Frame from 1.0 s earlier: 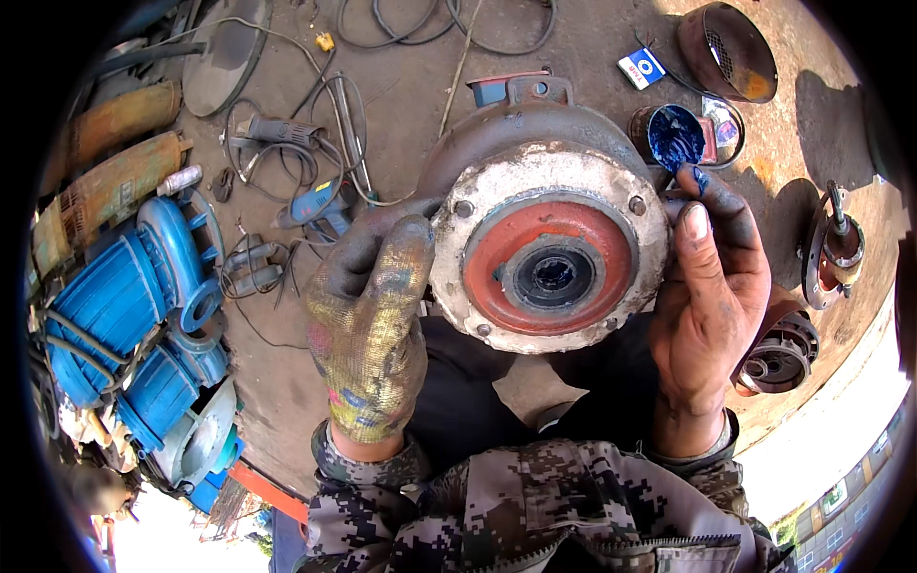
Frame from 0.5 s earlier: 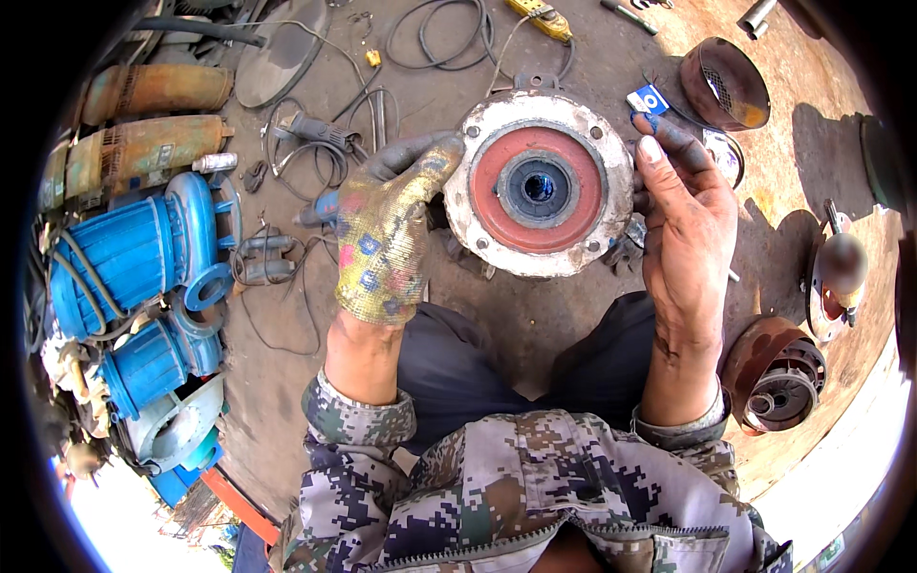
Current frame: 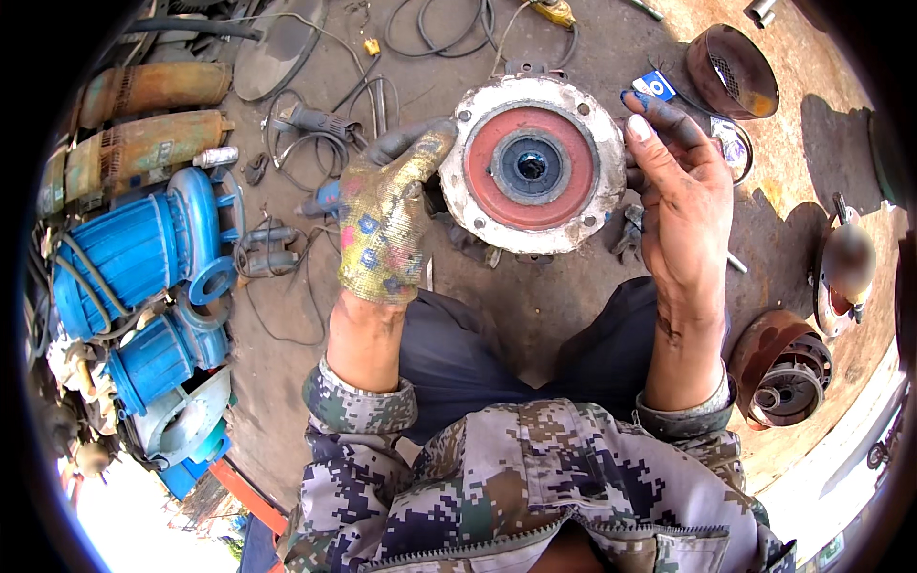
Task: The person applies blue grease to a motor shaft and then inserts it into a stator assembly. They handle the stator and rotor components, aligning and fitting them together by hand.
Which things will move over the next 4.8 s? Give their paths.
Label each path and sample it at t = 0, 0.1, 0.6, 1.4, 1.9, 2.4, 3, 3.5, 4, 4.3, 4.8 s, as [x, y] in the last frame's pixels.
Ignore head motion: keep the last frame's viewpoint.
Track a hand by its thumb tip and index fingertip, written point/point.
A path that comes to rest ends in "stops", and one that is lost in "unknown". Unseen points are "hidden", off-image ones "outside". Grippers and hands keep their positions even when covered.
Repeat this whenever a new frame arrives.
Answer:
left hand: [439, 133]/[452, 127] [438, 133]/[452, 126] [450, 138]/[466, 135] [462, 140]/[473, 145] [483, 146]/[492, 149] [489, 140]/[482, 172] [478, 152]/[483, 184] [479, 157]/[492, 191] [476, 160]/[489, 187] [471, 160]/[487, 188] [470, 169]/[486, 198]
right hand: [635, 125]/[630, 102] [633, 125]/[629, 103] [630, 125]/[622, 107] [612, 137]/[615, 115] [613, 139]/[612, 124] [610, 147]/[618, 145] [601, 120]/[607, 126] [602, 128]/[608, 134] [596, 125]/[601, 131] stops

